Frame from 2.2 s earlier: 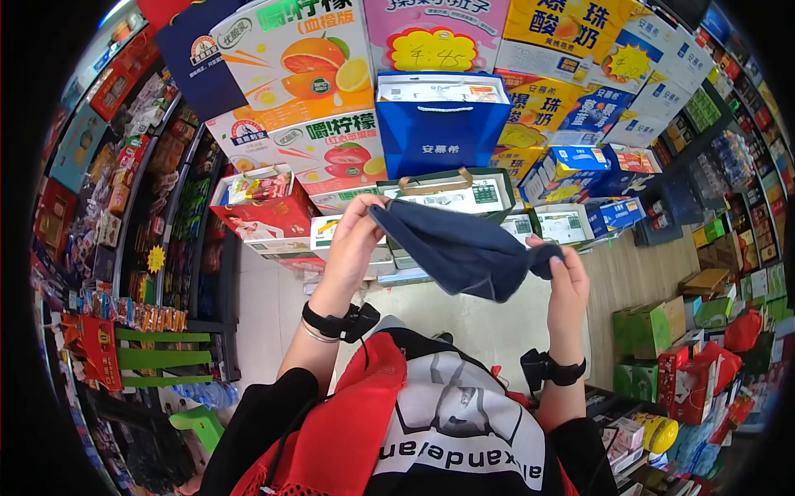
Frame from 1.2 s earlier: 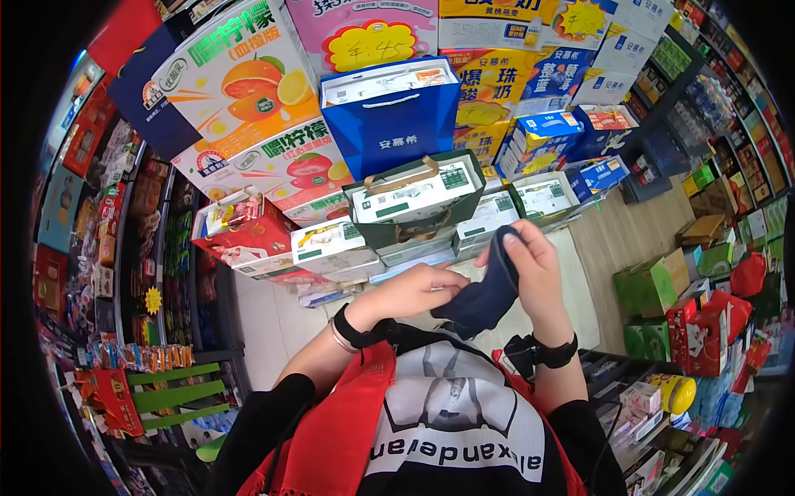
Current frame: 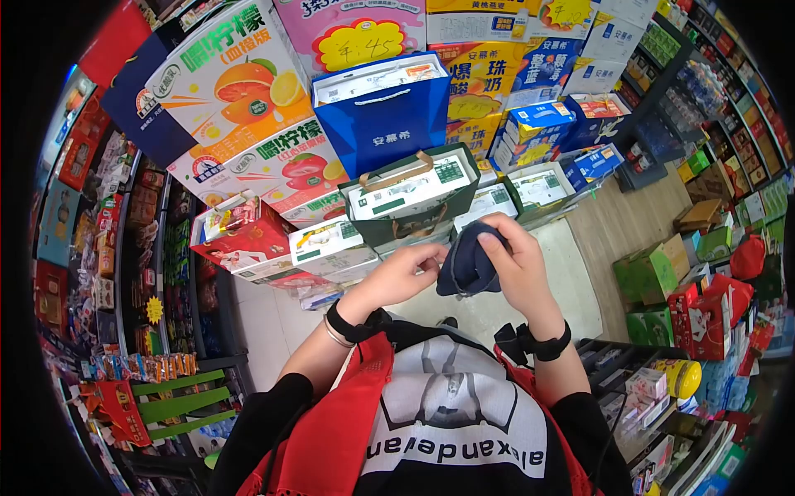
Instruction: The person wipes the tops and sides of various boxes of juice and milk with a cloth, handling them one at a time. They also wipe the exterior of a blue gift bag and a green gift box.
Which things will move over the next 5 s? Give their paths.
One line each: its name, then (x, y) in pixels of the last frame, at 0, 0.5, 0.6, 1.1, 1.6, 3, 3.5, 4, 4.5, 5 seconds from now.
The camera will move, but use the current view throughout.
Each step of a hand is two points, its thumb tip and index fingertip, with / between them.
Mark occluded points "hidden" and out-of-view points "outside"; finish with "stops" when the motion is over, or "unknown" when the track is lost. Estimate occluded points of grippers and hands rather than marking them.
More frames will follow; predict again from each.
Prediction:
dark navy cloth: (471, 262) (474, 257) (478, 253) (449, 252) (422, 245) (453, 251) (441, 257) (440, 247) (442, 243) (448, 259)
left hand: (434, 278)/(449, 257) (434, 268)/(435, 253) (422, 259)/(427, 250) (383, 225)/(417, 230) (400, 238)/(427, 228) (385, 244)/(385, 214) (392, 260)/(384, 191) (380, 254)/(391, 220) (371, 237)/(373, 221) (415, 238)/(409, 242)
right hand: (480, 236)/(477, 234) (513, 226)/(508, 222) (536, 215)/(529, 213) (524, 235)/(503, 224) (492, 240)/(453, 248) (539, 237)/(520, 234) (514, 258)/(514, 237) (533, 256)/(526, 242) (521, 262)/(524, 246) (511, 231)/(493, 229)

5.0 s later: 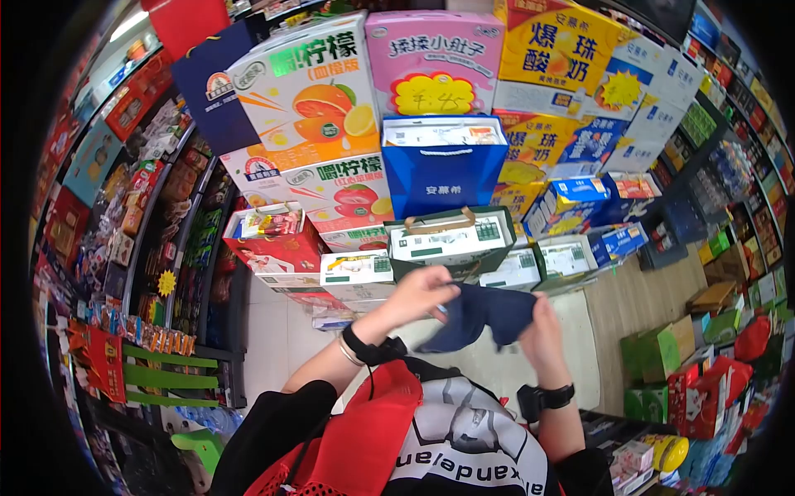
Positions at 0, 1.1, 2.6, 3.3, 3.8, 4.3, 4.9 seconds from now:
dark navy cloth: (482, 312) (440, 281) (226, 59) (318, 22) (275, 147) (311, 161) (273, 115)
left hand: (457, 289)/(451, 291) (444, 313)/(448, 295) (227, 88)/(224, 76) (229, 80)/(228, 66) (225, 72)/(230, 68) stops
right hand: (540, 297)/(525, 293) (472, 261)/(433, 268) (229, 69)/(229, 61) (309, 31)/(324, 23) (283, 154)/(270, 145) (321, 171)/(309, 163) (268, 135)/(252, 123)

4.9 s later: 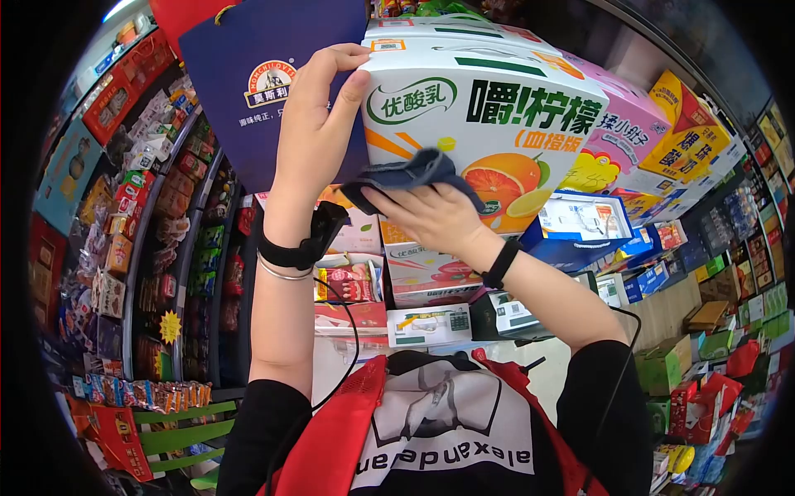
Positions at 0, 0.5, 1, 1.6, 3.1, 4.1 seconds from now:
dark navy cloth: (416, 176) (469, 194) (462, 127) (405, 110) (565, 85) (600, 121)
left hand: (369, 72)/(362, 67) (372, 71)/(366, 67) (359, 67)/(363, 65) (346, 63)/(358, 64) (362, 64)/(370, 62) (358, 69)/(364, 65)
right hand: (402, 208)/(374, 184) (443, 218)/(435, 187) (404, 174)/(397, 130) (361, 174)/(352, 156) (499, 91)/(549, 44) (586, 134)/(592, 109)

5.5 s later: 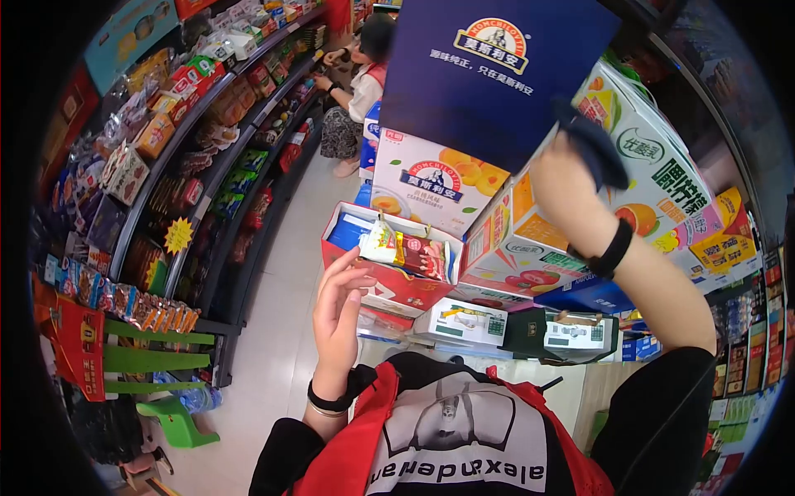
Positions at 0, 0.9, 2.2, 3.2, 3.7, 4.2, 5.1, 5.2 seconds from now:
dark navy cloth: (594, 146) (509, 229) (588, 181) (603, 261) (470, 286) (576, 276) (683, 182) (676, 166)
left hand: (358, 292)/(365, 270) (333, 310)/(342, 299) (425, 340)/(437, 331) (452, 341)/(463, 331) (443, 343)/(451, 335) (462, 343)/(472, 336) unknown
right hand: (548, 180)/(554, 171) (490, 249)/(493, 228) (593, 207)/(594, 190) (583, 257)/(601, 252) (487, 282)/(477, 272) (571, 270)/(571, 264) (703, 159)/(696, 157) (689, 144)/(687, 142)

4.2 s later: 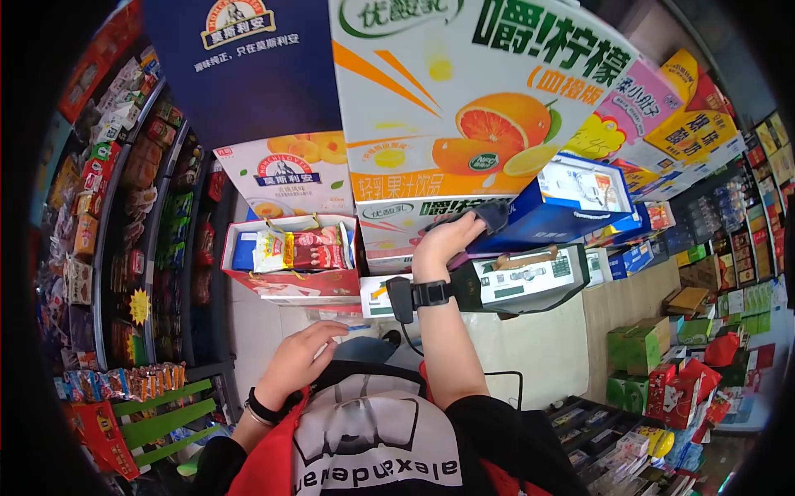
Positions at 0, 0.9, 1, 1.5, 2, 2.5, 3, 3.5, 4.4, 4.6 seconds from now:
dark navy cloth: (482, 218) (565, 35) (534, 14) (365, 3) outside outside (441, 48) (687, 76) (630, 59) (668, 83)
right hand: (470, 214)/(472, 205) outside outside outside (328, 48)/outside (435, 58)/outside (474, 96)/(441, 53) (701, 77)/(701, 64) (641, 46)/(627, 41) (673, 89)/(667, 76)

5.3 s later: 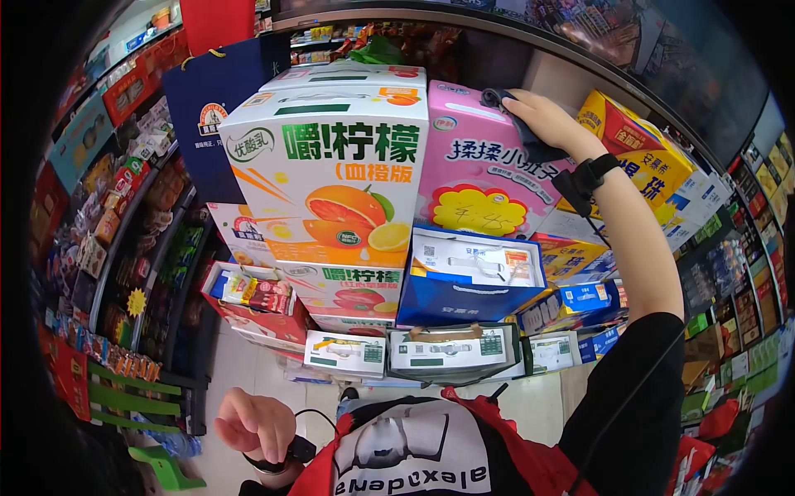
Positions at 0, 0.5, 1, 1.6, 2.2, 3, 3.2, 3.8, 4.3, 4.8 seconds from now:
dark navy cloth: (519, 124) (489, 101) (467, 117) (545, 135) (451, 209) (520, 247) (520, 254) (506, 258) (470, 257) (476, 266)
left hand: (209, 417)/(248, 426) (179, 400)/(211, 406) (173, 387)/(201, 394) (204, 395)/(237, 402) (231, 386)/(262, 396) (321, 367)/(346, 367) (397, 327)/(404, 292) (411, 295)/(421, 271) (406, 293)/(416, 268) (411, 283)/(414, 275)
right hand: (507, 100)/(506, 97) (472, 86)/(476, 86) (448, 84)/(441, 81) (504, 153)/(529, 121) (455, 245)/(435, 221) (527, 262)/(524, 248) (506, 276)/(509, 266) (485, 280)/(487, 268) (421, 267)/(421, 249) (429, 304)/(432, 287)

